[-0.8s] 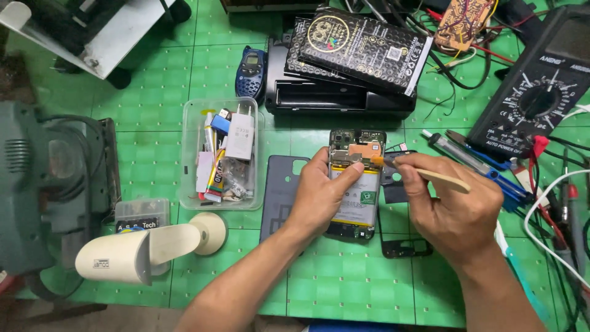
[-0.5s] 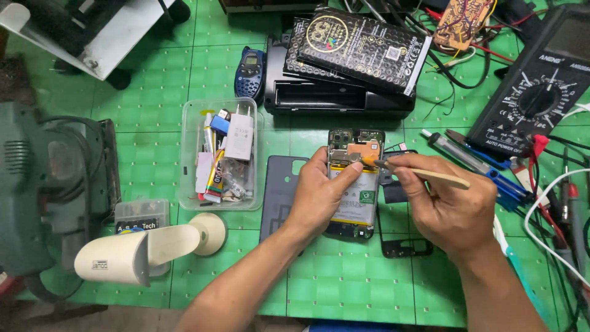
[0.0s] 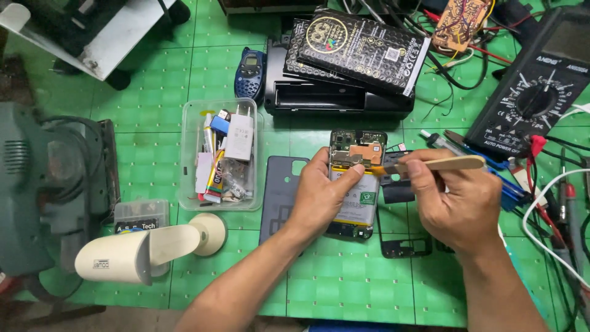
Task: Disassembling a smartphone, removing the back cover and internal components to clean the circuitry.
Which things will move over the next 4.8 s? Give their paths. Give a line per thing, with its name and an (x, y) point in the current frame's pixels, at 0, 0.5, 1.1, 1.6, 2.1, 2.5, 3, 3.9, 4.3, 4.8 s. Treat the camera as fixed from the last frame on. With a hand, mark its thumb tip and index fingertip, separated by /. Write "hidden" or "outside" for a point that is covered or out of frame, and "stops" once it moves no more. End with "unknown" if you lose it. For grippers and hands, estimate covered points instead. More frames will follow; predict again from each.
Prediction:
small wooden-handled brush with orange bristles: (428, 166) (459, 163) (449, 167) (449, 170) (404, 179) (401, 178) (404, 178) (465, 174) (435, 181) (453, 173)
left hand: (362, 168)/(355, 157) (360, 162)/(352, 157) (363, 165)/(351, 156) (359, 162)/(349, 152) (361, 166)/(349, 155) (361, 167)/(348, 159) (366, 171)/(355, 160) (371, 175)/(356, 163) (372, 175)/(357, 164) (358, 170)/(355, 162)
right hand: (413, 161)/(403, 164) (446, 152)/(432, 154) (434, 159)/(422, 161) (434, 161)/(420, 171) (396, 178)/(383, 179) (392, 176)/(373, 167) (396, 174)/(379, 174) (445, 166)/(433, 162) (416, 177)/(406, 175) (434, 165)/(425, 161)

